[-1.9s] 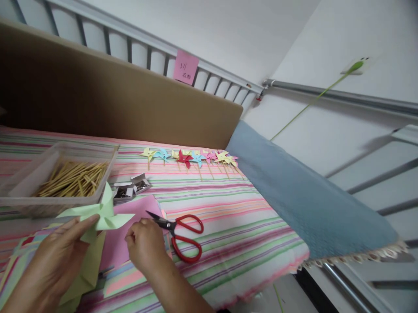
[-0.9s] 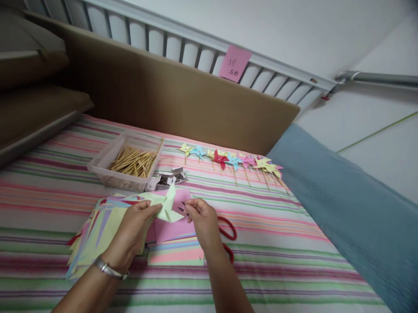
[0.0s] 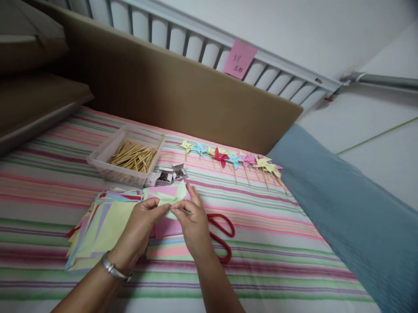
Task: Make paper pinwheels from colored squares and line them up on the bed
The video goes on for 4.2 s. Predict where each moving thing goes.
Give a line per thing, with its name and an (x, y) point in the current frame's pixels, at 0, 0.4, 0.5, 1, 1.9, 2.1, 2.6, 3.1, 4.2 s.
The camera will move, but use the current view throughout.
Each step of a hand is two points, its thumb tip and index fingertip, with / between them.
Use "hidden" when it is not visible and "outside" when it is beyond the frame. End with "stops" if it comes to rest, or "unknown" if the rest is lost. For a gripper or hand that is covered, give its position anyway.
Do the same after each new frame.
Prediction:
light green paper pinwheel: (170, 202) (171, 203) (170, 203) (171, 202) (173, 205) (174, 205) (176, 206) (177, 206) (174, 210)
left hand: (172, 204)/(166, 210) (172, 204)/(164, 211) (172, 204)/(164, 211) (174, 205)/(169, 210) (176, 206)/(170, 210) stops
right hand: (174, 209)/(170, 210) (175, 208)/(172, 209) (175, 209)/(172, 209) (175, 209)/(171, 210) (177, 208)/(177, 211) (178, 208)/(178, 211) (178, 208)/(180, 211) (179, 209)/(181, 212) (178, 208)/(178, 205)

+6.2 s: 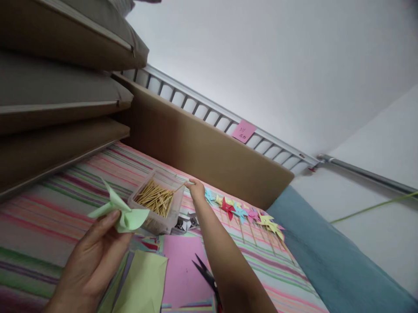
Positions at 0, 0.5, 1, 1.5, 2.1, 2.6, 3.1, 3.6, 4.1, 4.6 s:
light green paper pinwheel: (121, 211) (148, 219) (195, 258) (193, 262) (205, 282) (204, 280) (201, 277) stops
wooden stick: (179, 188) (194, 198) (214, 246) (207, 259) (214, 264) (214, 266) (212, 268) stops
left hand: (122, 215)/(120, 205) (150, 218)/(148, 208) (195, 257)/(194, 255) (199, 261)/(203, 263) (208, 278)/(214, 281) (207, 276)/(213, 279) (206, 270)/(210, 273) stops
right hand: (188, 180)/(188, 180) (210, 199)/(207, 203) (223, 258)/(222, 257) (217, 267)/(216, 263) (220, 270)/(215, 269) (219, 271)/(211, 266) (217, 273)/(211, 268) stops

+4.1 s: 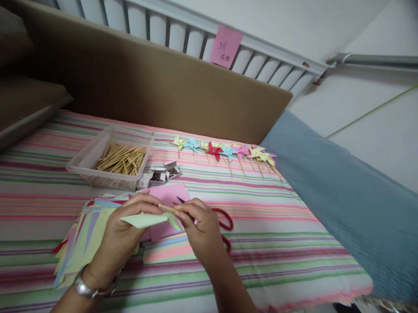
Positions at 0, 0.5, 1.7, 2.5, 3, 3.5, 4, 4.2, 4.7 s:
light green paper pinwheel: (153, 220) (152, 219) (150, 220) (148, 199) (157, 185) (159, 181) (157, 189) (156, 200) (155, 207)
wooden stick: (168, 209) (168, 209) (166, 211) (170, 210) (174, 206) (172, 203) (175, 205) (177, 207) (176, 209)
small metal thumbtack: hidden hidden hidden hidden (157, 185) (159, 181) (157, 189) (156, 200) hidden
left hand: (158, 214)/(164, 216) (159, 213)/(163, 214) (158, 212)/(158, 216) (143, 199)/(139, 192) (146, 197)/(143, 201) (152, 199)/(150, 193) (126, 188)/(120, 177) (147, 198)/(147, 191) (154, 209)/(153, 209)
right hand: (178, 211)/(170, 208) (177, 211)/(170, 210) (175, 212)/(165, 212) (178, 214)/(172, 219) (180, 210)/(179, 215) (175, 209)/(175, 214) (182, 210)/(179, 214) (187, 210)/(182, 213) (186, 211)/(180, 214)

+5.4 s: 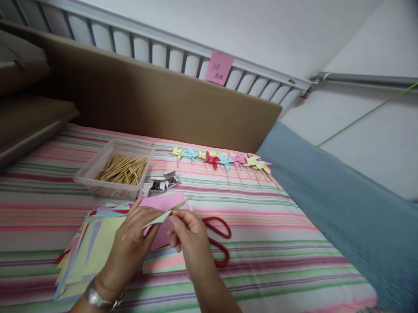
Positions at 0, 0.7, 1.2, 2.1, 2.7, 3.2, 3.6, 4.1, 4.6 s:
light green paper pinwheel: (159, 219) (160, 225) (162, 220) (168, 231) (166, 229) (166, 228) (160, 222) (162, 207) (159, 208)
wooden stick: (178, 205) (181, 208) (182, 217) hidden hidden hidden (174, 223) (174, 218) (171, 221)
left hand: (158, 222)/(165, 214) (160, 227)/(169, 220) (164, 219)/(162, 218) (168, 233)/(166, 236) (164, 229)/(164, 230) (165, 229)/(164, 230) (158, 223)/(157, 222) (150, 211)/(154, 198) (146, 212)/(153, 206)
right hand: (170, 215)/(169, 214) (168, 216)/(172, 221) (191, 211)/(184, 208) (167, 236)/(167, 225) (179, 225)/(178, 211) (178, 224)/(176, 214) (178, 226)/(170, 228) (175, 219)/(169, 226) (172, 221)/(164, 226)

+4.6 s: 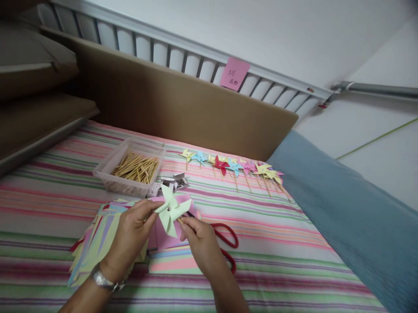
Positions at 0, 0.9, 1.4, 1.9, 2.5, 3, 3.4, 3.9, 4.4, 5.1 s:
light green paper pinwheel: (170, 209) (177, 196) (180, 195) (172, 198) (178, 200) (173, 217) stops
wooden stick: (181, 223) (181, 213) (186, 212) (178, 214) (189, 215) (185, 226) stops
small metal thumbtack: (169, 209) (177, 196) (181, 195) (173, 198) (179, 199) (171, 215) hidden hidden hidden hidden
left hand: (157, 210)/(165, 205) (169, 213)/(165, 201) (166, 210)/(169, 205) (163, 205)/(165, 204) (164, 214)/(160, 184) (170, 232)/(178, 211) (171, 230)/(176, 215) (170, 237)/(177, 220) (171, 233)/(177, 220) (171, 232)/(177, 219)
right hand: (182, 223)/(174, 227) (178, 213)/(176, 210) (185, 213)/(183, 207) (178, 217)/(176, 209) (190, 218)/(183, 213) (189, 228)/(181, 227) (186, 228)/(179, 229) (187, 231)/(180, 231) stops

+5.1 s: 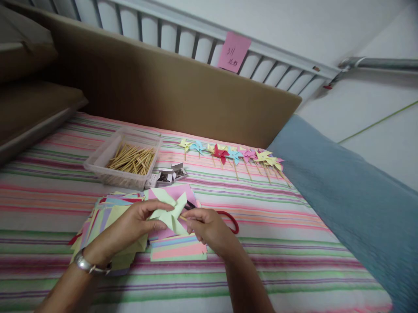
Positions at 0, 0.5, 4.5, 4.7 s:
light green paper pinwheel: (170, 210) (169, 210) hidden (246, 156)
wooden stick: (184, 218) (182, 218) hidden (247, 171)
left hand: (169, 222)/(175, 210) (169, 220)/(173, 211) (209, 250)/(212, 244) (201, 257)/(207, 250)

